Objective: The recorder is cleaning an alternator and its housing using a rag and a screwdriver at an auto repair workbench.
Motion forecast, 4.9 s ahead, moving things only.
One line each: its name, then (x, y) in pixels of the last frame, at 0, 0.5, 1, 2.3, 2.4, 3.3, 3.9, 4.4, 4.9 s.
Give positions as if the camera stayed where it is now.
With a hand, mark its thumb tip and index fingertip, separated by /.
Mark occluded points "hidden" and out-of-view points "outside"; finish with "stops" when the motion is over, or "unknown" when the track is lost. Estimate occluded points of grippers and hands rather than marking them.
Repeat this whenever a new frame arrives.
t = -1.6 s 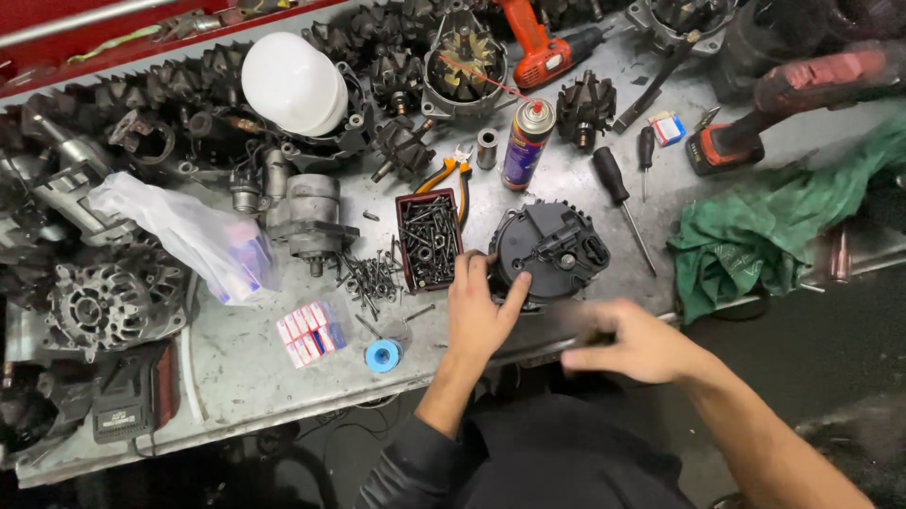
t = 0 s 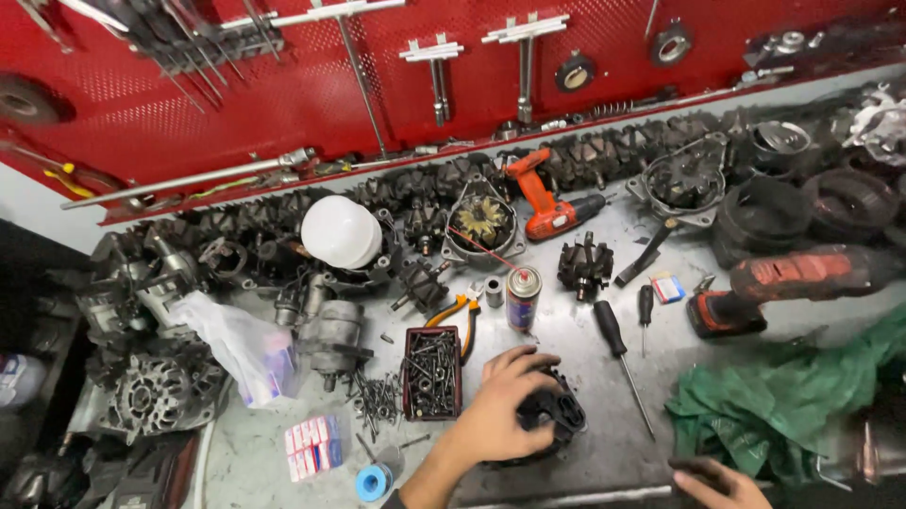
alternator with black rear cover: (544, 411) (498, 361) (498, 361) (510, 452) (510, 452) (518, 445) (521, 447) (524, 433) (529, 420)
metal T-handle socket wrench: (436, 73) (442, 45) (450, 138) (530, 442) (522, 445) (530, 454) outside (515, 432) (507, 420)
left hand: (552, 433)/(561, 394) (445, 69)/(431, 69) (475, 173)/(480, 168) (553, 445)/(522, 424) (552, 447)/(523, 421) (553, 441)/(539, 421) (532, 478)/(538, 404) (555, 465)/(517, 364) (542, 473)/(537, 375)

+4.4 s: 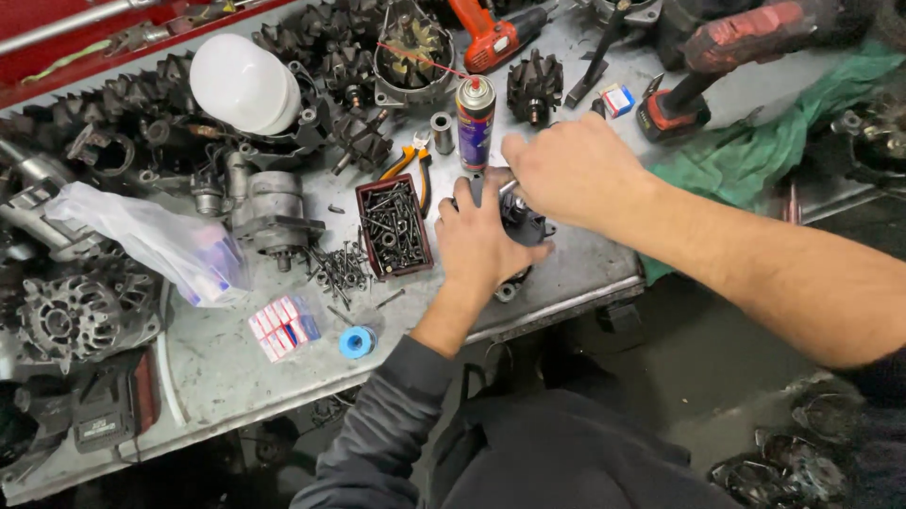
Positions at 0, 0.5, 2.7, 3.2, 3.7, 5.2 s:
left hand: (545, 255)/(491, 171) (534, 266)/(513, 174) (290, 208)/(284, 211) (377, 295)/(375, 288) (408, 303)/(397, 293) (547, 346)/(527, 281)

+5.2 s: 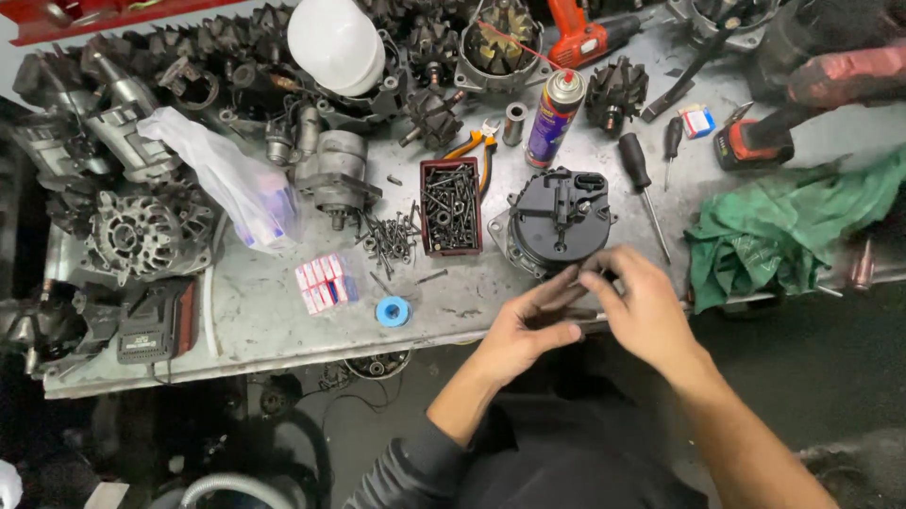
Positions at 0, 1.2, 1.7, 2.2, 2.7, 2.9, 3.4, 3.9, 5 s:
screwdriver with reddish-brown handle: (864, 259) (864, 259) (849, 308) outside (649, 198) (644, 201) (612, 179) (635, 193) (610, 203)
left hand: (584, 337)/(577, 270) (571, 247)/(553, 201) (562, 250)/(550, 208) (587, 243)/(587, 232) (594, 252)/(589, 235) (592, 252)/(587, 236) (572, 243)/(576, 229) (672, 222)/(675, 158) (671, 241)/(653, 186)
right hand: (585, 278)/(589, 269) (772, 236)/(782, 237) (832, 340)/(850, 362) outside/(895, 194) (720, 173)/(623, 202) (708, 174)/(614, 206) (581, 199)/(577, 190) (587, 259)/(587, 243) (587, 261)/(586, 240)

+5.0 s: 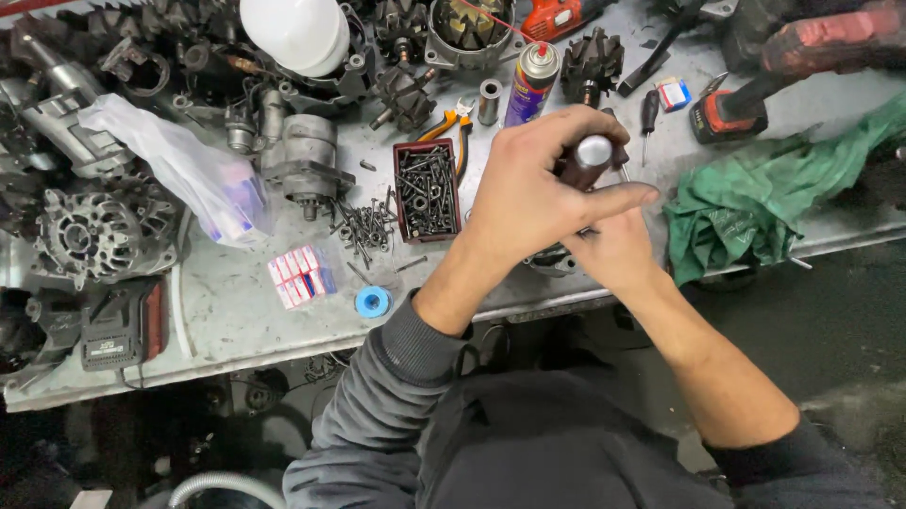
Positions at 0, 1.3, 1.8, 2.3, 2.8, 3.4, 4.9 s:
alternator with black rear cover: (549, 226) (549, 226) (549, 226) (543, 203) (540, 204) (546, 201) (562, 202)
screwdriver with reddish-brown handle: (582, 171) (577, 167) (577, 166) (577, 145) (577, 128) (534, 128) (607, 184)
left hand: (644, 201)/(622, 146) (571, 205)/(577, 187) (584, 209)/(589, 168) (534, 266)/(509, 150) (541, 236)/(493, 192) (522, 193)/(495, 155) (597, 224)/(598, 181)
right hand: (563, 232)/(561, 212) (610, 177)/(611, 137) (586, 163)/(615, 128) (602, 172)/(627, 176) (612, 103)/(632, 99) (555, 90)/(567, 81) (667, 164)/(685, 161)

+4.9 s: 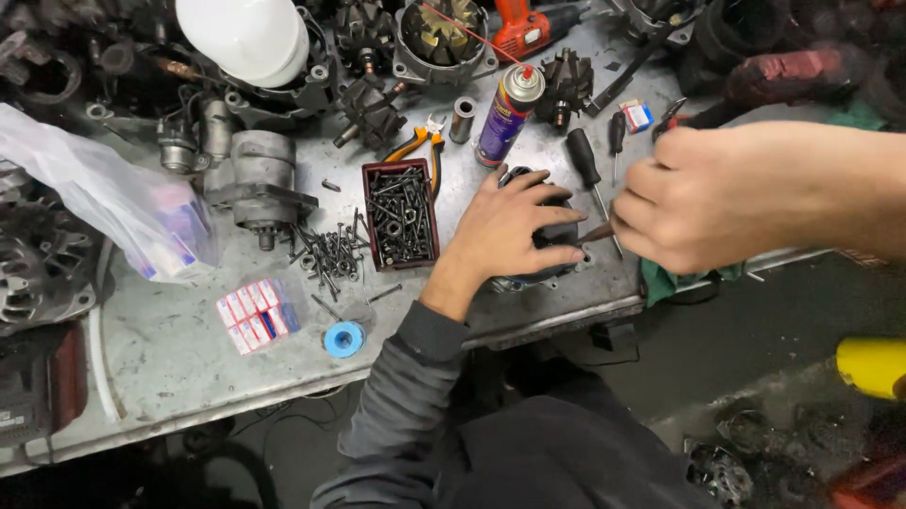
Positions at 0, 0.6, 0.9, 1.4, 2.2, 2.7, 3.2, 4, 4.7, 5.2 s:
alternator with black rear cover: (535, 230) (526, 226) (522, 226) (514, 220) (540, 217) (538, 204) (544, 196) (539, 199) (530, 212) (544, 189)
screwdriver with reddish-brown handle: (602, 232) (600, 227) (595, 217) (585, 193) (622, 165) (642, 140) (680, 126) (647, 123) (617, 150) (647, 134)
left hand: (580, 259)/(577, 215) (576, 258)/(576, 234) (569, 260)/(569, 242) (568, 258)/(561, 241) (556, 271)/(539, 174) (557, 269)/(534, 186) (554, 271)/(536, 189) (564, 266)/(528, 187) (557, 284)/(536, 171) (570, 253)/(529, 166)
right hand: (655, 208)/(673, 205) (658, 201)/(674, 196) (650, 184)/(634, 178) (593, 214)/(576, 225) (676, 74)/(635, 152) (675, 128)/(649, 181) (708, 152)/(680, 195) (682, 129)/(671, 161) (665, 130)/(664, 171) (731, 76)/(663, 136)

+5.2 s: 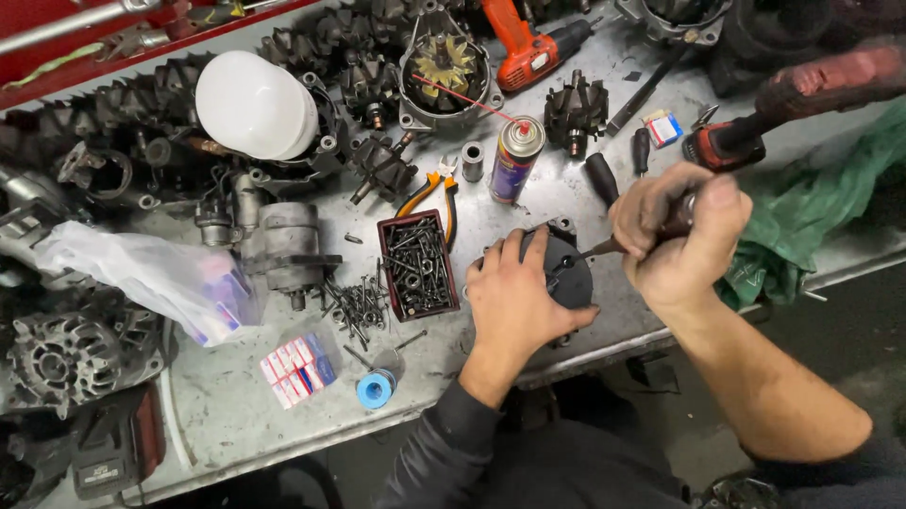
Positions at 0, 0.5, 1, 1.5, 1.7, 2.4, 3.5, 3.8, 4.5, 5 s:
alternator with black rear cover: (544, 280) (540, 282) (541, 287) (532, 318) (530, 327) (528, 283) (537, 296) (542, 279) (560, 310) (572, 319)
screwdriver with reddish-brown handle: (644, 230) (619, 236) (597, 207) (559, 340) (564, 351) (571, 279) (613, 279) (620, 235) (679, 261) (619, 271)
left hand: (590, 311)/(541, 225) (598, 323)/(546, 233) (587, 346)/(505, 278) (558, 378)/(477, 305) (574, 406)/(526, 344) (591, 304)/(514, 252) (588, 319)/(544, 242) (601, 310)/(545, 237) (594, 319)/(543, 252) (585, 328)/(529, 254)
right hand: (726, 181)/(664, 227) (705, 248)/(683, 269) (602, 191)/(587, 223) (539, 277)/(548, 317) (558, 250)/(558, 299) (676, 245)/(633, 285) (666, 234)/(651, 267) (710, 186)/(663, 249) (704, 241)/(697, 240) (713, 285)/(766, 263)

